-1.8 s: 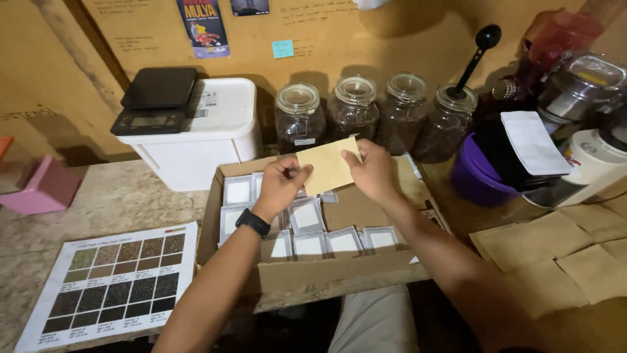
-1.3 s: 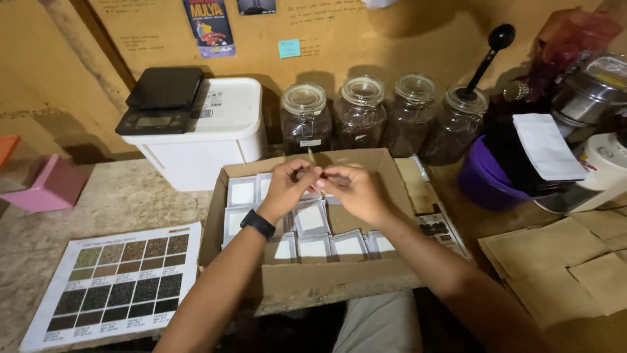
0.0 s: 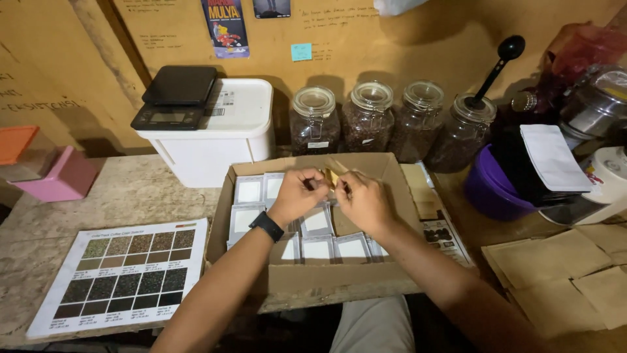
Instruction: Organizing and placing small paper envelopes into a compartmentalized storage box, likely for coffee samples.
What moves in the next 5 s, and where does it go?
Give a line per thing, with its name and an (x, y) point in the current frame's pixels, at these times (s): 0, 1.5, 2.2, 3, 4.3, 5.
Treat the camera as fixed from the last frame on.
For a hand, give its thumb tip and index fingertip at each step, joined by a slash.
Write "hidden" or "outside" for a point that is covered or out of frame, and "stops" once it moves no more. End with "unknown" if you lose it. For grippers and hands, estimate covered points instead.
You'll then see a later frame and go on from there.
tan paper envelope: (332, 178) (299, 167) (306, 168) (314, 170) (323, 175) (298, 158)
left hand: (329, 185)/(326, 184) (296, 157)/(290, 137) (311, 163)/(295, 137) (307, 160)/(299, 139) (305, 158)/(307, 141) (282, 141)/(265, 136)
right hand: (341, 187)/(340, 183) (327, 191)/(321, 188) (314, 217)/(324, 206) (316, 217)/(328, 209) (315, 221)/(324, 209) (341, 190)/(336, 184)

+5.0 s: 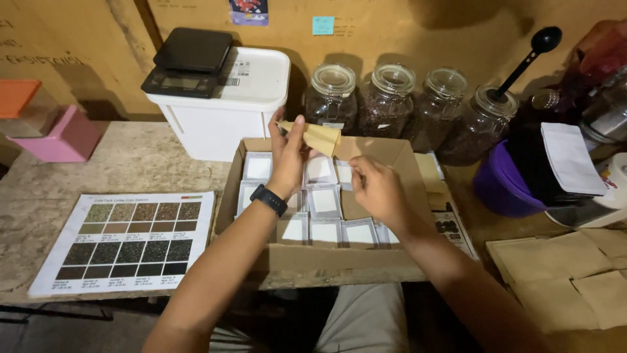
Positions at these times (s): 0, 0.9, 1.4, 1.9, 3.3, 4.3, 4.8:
tan paper envelope: (313, 136) (314, 137) (319, 137) (324, 141) (339, 151) (344, 164) (365, 163)
white drip coffee filter sachet: (345, 174) (364, 164) (375, 155) (356, 165) hidden hidden hidden
left hand: (300, 117)/(281, 110) (301, 116)/(283, 110) (300, 114)/(295, 115) (310, 120)/(308, 117) (329, 136)/(328, 124) (336, 138)/(345, 140) (340, 141)/(350, 143)
right hand: (354, 173)/(349, 167) (365, 173)/(370, 165) (381, 162)/(392, 156) (364, 173)/(361, 171) (364, 174)/(361, 173) (360, 183)/(351, 167) (377, 172)/(404, 151)

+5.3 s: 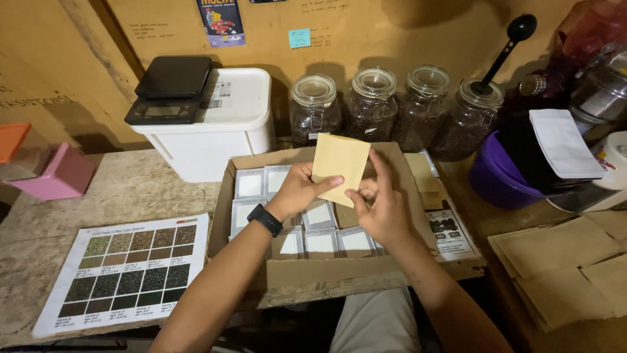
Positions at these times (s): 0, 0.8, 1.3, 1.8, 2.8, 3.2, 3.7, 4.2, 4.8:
tan paper envelope: (339, 168) (333, 170) (338, 190) (342, 188) (345, 179) (343, 176) (416, 162) outside outside
left hand: (345, 181)/(341, 176) (349, 189)/(348, 169) (351, 194)/(349, 185) (350, 191)/(347, 189) (342, 172)/(345, 174) (336, 175)/(338, 174) (340, 189)/(340, 187) (340, 199)/(338, 198) (332, 200)/(332, 196)
right hand: (353, 193)/(377, 152) (361, 188)/(366, 161) (367, 192)/(362, 195) (369, 190)/(365, 194) (359, 180)/(364, 195) (349, 193)/(360, 202) (419, 186)/(416, 180) outside outside

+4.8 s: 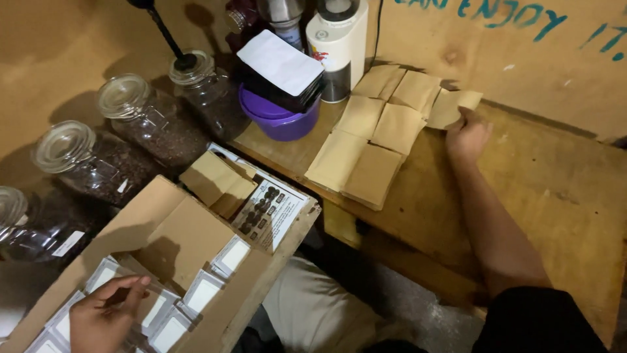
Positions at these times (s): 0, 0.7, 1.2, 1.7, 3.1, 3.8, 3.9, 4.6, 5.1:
tan paper envelope: (216, 180) (216, 180) (216, 180) (216, 180) (216, 180) (216, 180) (216, 180) (197, 150) (106, 251)
left hand: (145, 280)/(142, 276) (150, 284)/(149, 283) (134, 279)/(131, 275) (137, 280)/(136, 274) (127, 276)/(133, 273) (122, 271)/(121, 267) (123, 269)/(123, 266) (120, 268)/(118, 264) (93, 269)/(92, 257)
right hand: (465, 121)/(460, 108) (424, 120)/(423, 104) unknown

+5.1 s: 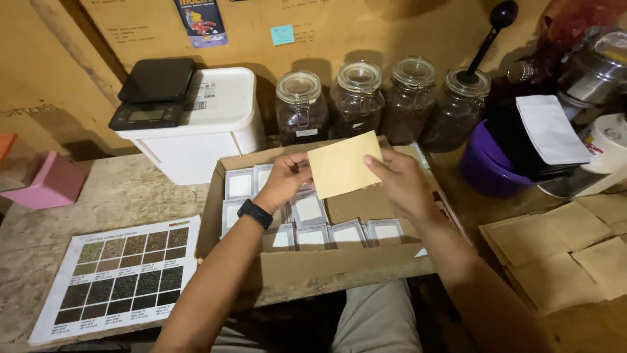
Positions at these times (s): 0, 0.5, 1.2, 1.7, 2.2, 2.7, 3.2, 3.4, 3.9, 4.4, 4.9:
tan paper envelope: (346, 164) (341, 167) (327, 177) (329, 178) (329, 180) (323, 174) (311, 156) (302, 168) (303, 166) (299, 168) (301, 171)
left hand: (324, 167)/(324, 159) (316, 166)/(314, 169) (327, 180)/(327, 178) (334, 182)/(332, 177) (335, 185)/(334, 184) (326, 182)/(326, 182) (292, 148)/(316, 148) (302, 157)/(302, 141) (310, 162)/(287, 137) (306, 162)/(284, 136) (307, 162)/(281, 137)
right hand: (366, 158)/(363, 153) (365, 154)/(367, 162) (324, 192)/(330, 180) (328, 195)/(333, 184) (325, 195)/(328, 183) (336, 189)/(337, 178) (344, 181)/(327, 178) (337, 187)/(322, 186) (340, 180)/(337, 180) (321, 195)/(319, 186) (319, 212)/(315, 189)

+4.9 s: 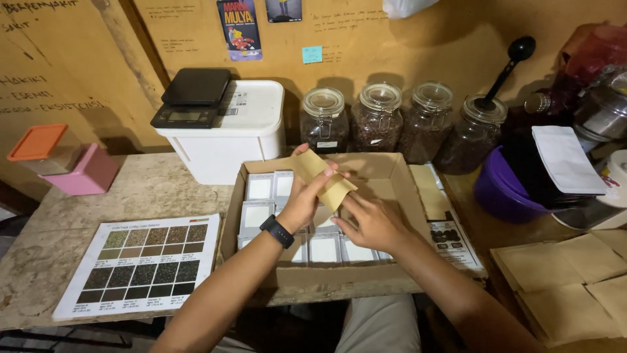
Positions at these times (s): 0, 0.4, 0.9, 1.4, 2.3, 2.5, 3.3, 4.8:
left hand: (331, 170)/(307, 146) (341, 178)/(316, 146) (342, 179)/(321, 147) (303, 160)/(318, 147) (346, 186)/(325, 145) (343, 181)/(324, 147) (319, 155)/(290, 145) (324, 159)/(304, 155)
right hand: (337, 220)/(334, 197) (335, 224)/(344, 216) (336, 230)/(346, 214) (332, 232)/(346, 210) (323, 239)/(334, 198) (329, 237)/(338, 201) (356, 220)/(354, 214) (354, 199)/(356, 189)

